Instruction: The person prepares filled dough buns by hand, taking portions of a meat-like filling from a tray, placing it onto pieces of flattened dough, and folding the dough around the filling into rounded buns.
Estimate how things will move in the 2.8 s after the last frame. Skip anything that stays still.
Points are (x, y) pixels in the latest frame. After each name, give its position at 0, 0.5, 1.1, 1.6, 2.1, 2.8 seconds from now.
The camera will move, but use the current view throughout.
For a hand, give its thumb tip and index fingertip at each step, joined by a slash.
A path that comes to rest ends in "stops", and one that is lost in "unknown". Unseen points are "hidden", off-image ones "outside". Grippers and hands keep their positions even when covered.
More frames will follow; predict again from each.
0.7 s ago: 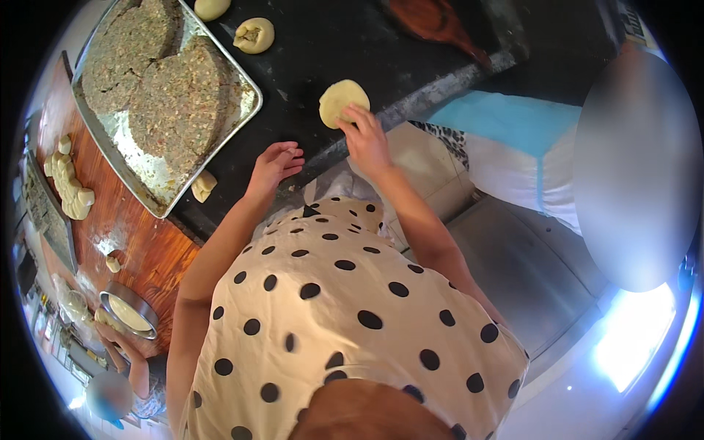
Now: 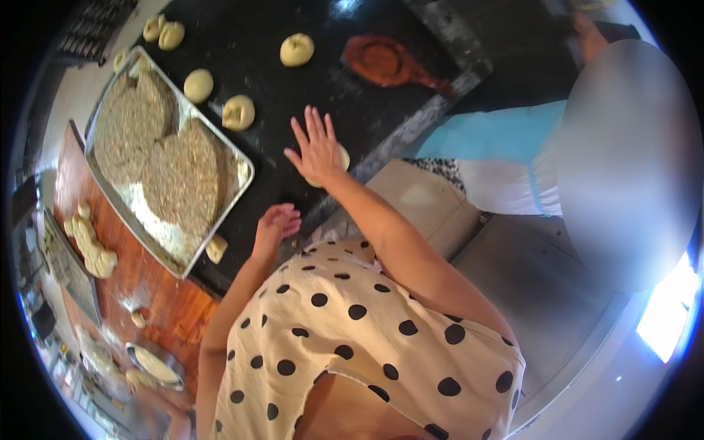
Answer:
flattened round piece of dough: (329, 164) (320, 161) (299, 184) (286, 190) (277, 203) (285, 195)
left hand: (287, 211)/(292, 206) (277, 194)/(282, 190) (264, 164)/(299, 169) (268, 184)/(284, 177) (263, 195)/(275, 191) (254, 180)/(281, 179)
right hand: (288, 150)/(296, 118) (323, 152)/(335, 138) (301, 173)/(304, 164) (288, 182)/(290, 172) (278, 195)/(278, 183) (280, 191)/(284, 174)

